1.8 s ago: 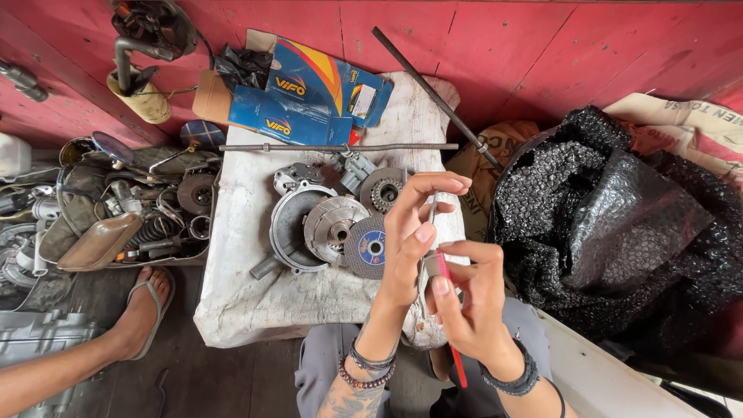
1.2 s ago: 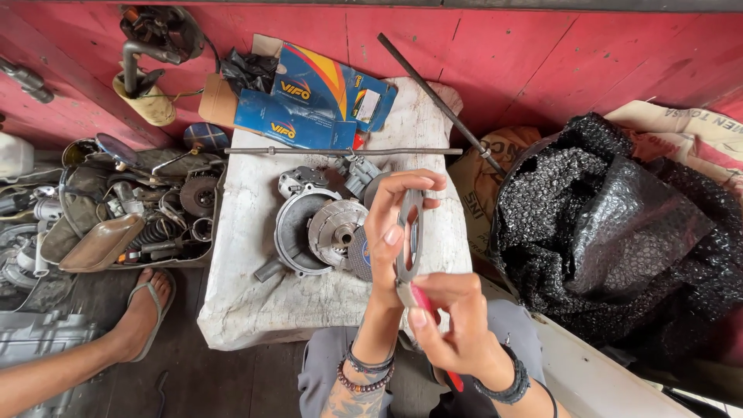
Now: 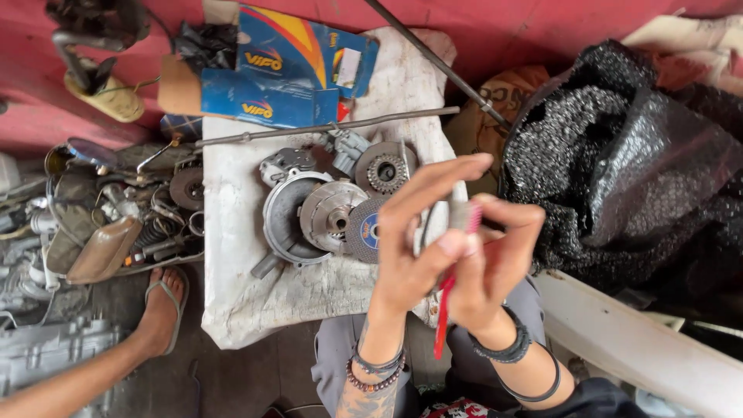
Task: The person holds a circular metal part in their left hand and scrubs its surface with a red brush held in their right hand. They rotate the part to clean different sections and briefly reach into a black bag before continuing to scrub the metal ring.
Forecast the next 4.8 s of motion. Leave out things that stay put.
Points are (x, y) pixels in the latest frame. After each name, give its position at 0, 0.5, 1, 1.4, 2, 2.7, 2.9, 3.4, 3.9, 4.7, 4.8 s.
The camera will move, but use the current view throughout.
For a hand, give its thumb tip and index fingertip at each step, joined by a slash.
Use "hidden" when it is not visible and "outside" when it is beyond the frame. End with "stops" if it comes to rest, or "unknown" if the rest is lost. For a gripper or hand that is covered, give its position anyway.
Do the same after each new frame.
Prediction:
metal clutch plate ring: (432, 232) (447, 221) (454, 219) (329, 213) (335, 218) (358, 213) stops
red toothbrush: (453, 276) (457, 270) (479, 244) (423, 264) (410, 284) stops
left hand: (461, 232)/(482, 172) (467, 229)/(483, 162) (484, 223)/(490, 173) (269, 187)/(314, 141) (278, 190)/(325, 146) (305, 183)/(353, 145) stops
right hand: (475, 239)/(484, 210) (467, 238)/(474, 214) (490, 198)/(499, 170) (393, 209)/(399, 178) (530, 139)/(541, 103) (540, 133)/(554, 144) (540, 132)/(553, 140) (533, 141)/(540, 140) (516, 142)/(523, 125) (525, 194)/(529, 163) (526, 188)/(529, 161)

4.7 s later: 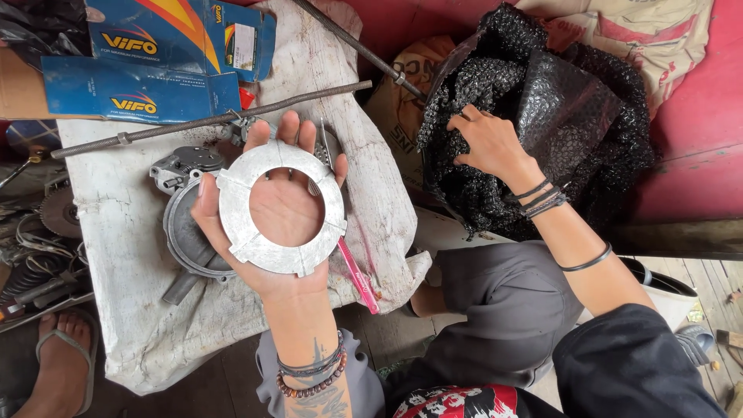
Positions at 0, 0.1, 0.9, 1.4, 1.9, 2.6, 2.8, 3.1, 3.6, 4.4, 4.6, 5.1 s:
right hand: (455, 163)/(454, 132) (454, 157)/(454, 130) (455, 139)/(458, 134) (457, 136)/(463, 137) (456, 136)/(463, 130) (465, 135)/(466, 137) (466, 135)/(467, 138) (468, 134)/(469, 136) (463, 134)/(463, 129) (443, 158)/(456, 161) (459, 155)/(456, 160) (443, 158)/(458, 160)

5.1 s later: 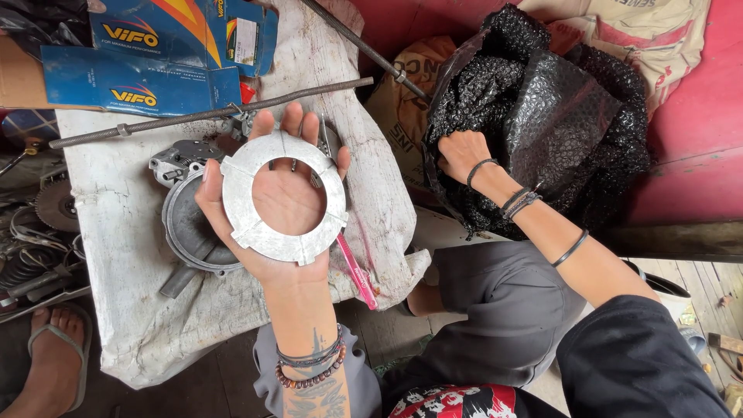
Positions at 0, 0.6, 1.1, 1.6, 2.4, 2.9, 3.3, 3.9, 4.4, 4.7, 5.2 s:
right hand: (443, 157)/(458, 159) (444, 155)/(442, 142) (444, 151)/(441, 146) (451, 145)/(444, 140) (435, 175)/(432, 151) (436, 163)/(433, 151) (443, 184)/(435, 163) (443, 157)/(440, 164) (452, 157)/(443, 162) (447, 158)/(441, 161) (458, 156)/(451, 157)

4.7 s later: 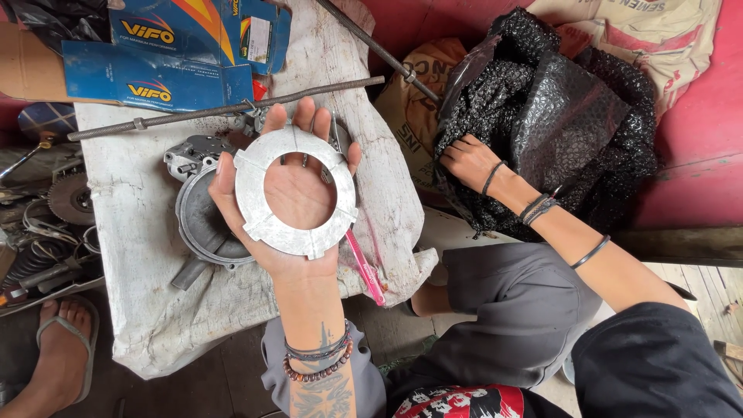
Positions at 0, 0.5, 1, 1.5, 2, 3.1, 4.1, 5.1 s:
metal clutch plate ring: (296, 193) (294, 193) (293, 192) (298, 191) (304, 189) (319, 189) (309, 182) (311, 182)
red toothbrush: (363, 266) (363, 266) (363, 266) (363, 266) (366, 270) (396, 245) (394, 298) (396, 293)
left hand: (226, 160)/(280, 115) (223, 160)/(277, 114) (223, 159)/(278, 113) (229, 157)/(284, 113) (235, 153)/(288, 113) (259, 161)/(305, 112) (271, 158)/(301, 113) (274, 157)/(303, 112)
right hand: (454, 159)/(449, 162) (466, 157)/(458, 158) (464, 155)/(460, 157) (359, 197)/(368, 187) (330, 216)/(356, 219) (377, 234)/(359, 228) (369, 259)/(367, 235) (369, 250)/(365, 229)

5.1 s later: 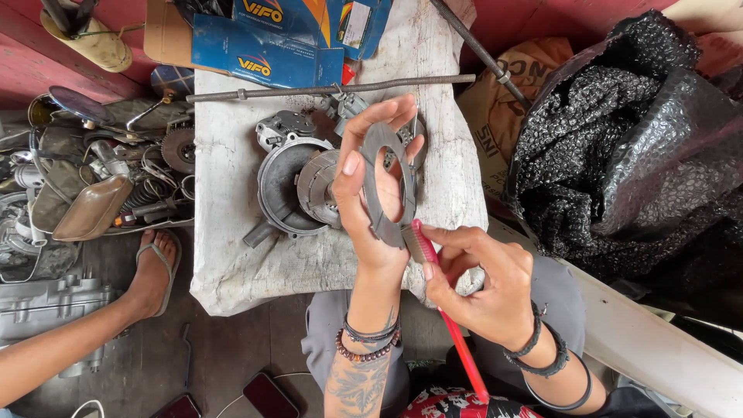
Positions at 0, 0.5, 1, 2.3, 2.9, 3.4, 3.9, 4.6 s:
metal clutch plate ring: (388, 186) (392, 185) (391, 186) (385, 191) (403, 195) (441, 208) (466, 287) (450, 343)
red toothbrush: (449, 311) (443, 301) (449, 308) (459, 314) (492, 242) (542, 254) (637, 357) (575, 296)
left hand: (358, 157)/(392, 115) (364, 154)/(399, 115) (362, 156)/(398, 116) (328, 167)/(388, 112) (338, 157)/(405, 112) (369, 177)/(439, 133) (417, 241)/(498, 212) (424, 291)/(493, 296)
right hand: (428, 259)/(428, 237) (424, 255)/(427, 233) (426, 260)/(427, 240) (428, 275)/(421, 252) (496, 221)/(513, 192) (519, 242)/(512, 214) (598, 335)/(551, 291) (505, 321)/(528, 295)

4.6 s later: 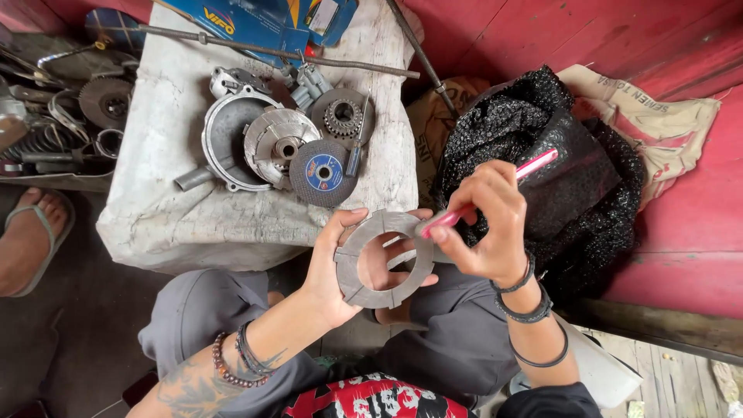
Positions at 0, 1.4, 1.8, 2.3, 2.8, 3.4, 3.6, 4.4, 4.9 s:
metal clutch plate ring: (384, 259) (363, 257) (360, 255) (358, 250) (352, 244) (352, 240) (352, 241) (352, 240) (366, 257)
red toothbrush: (488, 193) (461, 183) (463, 179) (474, 175) (464, 188) (449, 196) (470, 180) (448, 196) (470, 181)
left hand: (367, 208)/(424, 219) (348, 217)/(406, 220) (348, 214)/(399, 217) (336, 205)/(401, 208) (323, 196)/(392, 196) (326, 196)/(387, 195) (323, 195)/(388, 196) (327, 196)/(387, 193) (360, 218)/(409, 218)
right hand: (433, 227)/(451, 221) (387, 243)/(418, 218) (391, 243)/(423, 216) (404, 234)/(436, 213) (386, 251)/(420, 228) (374, 258)/(408, 236) (398, 236)/(431, 217) (373, 263)/(407, 237) (393, 242)/(427, 220)

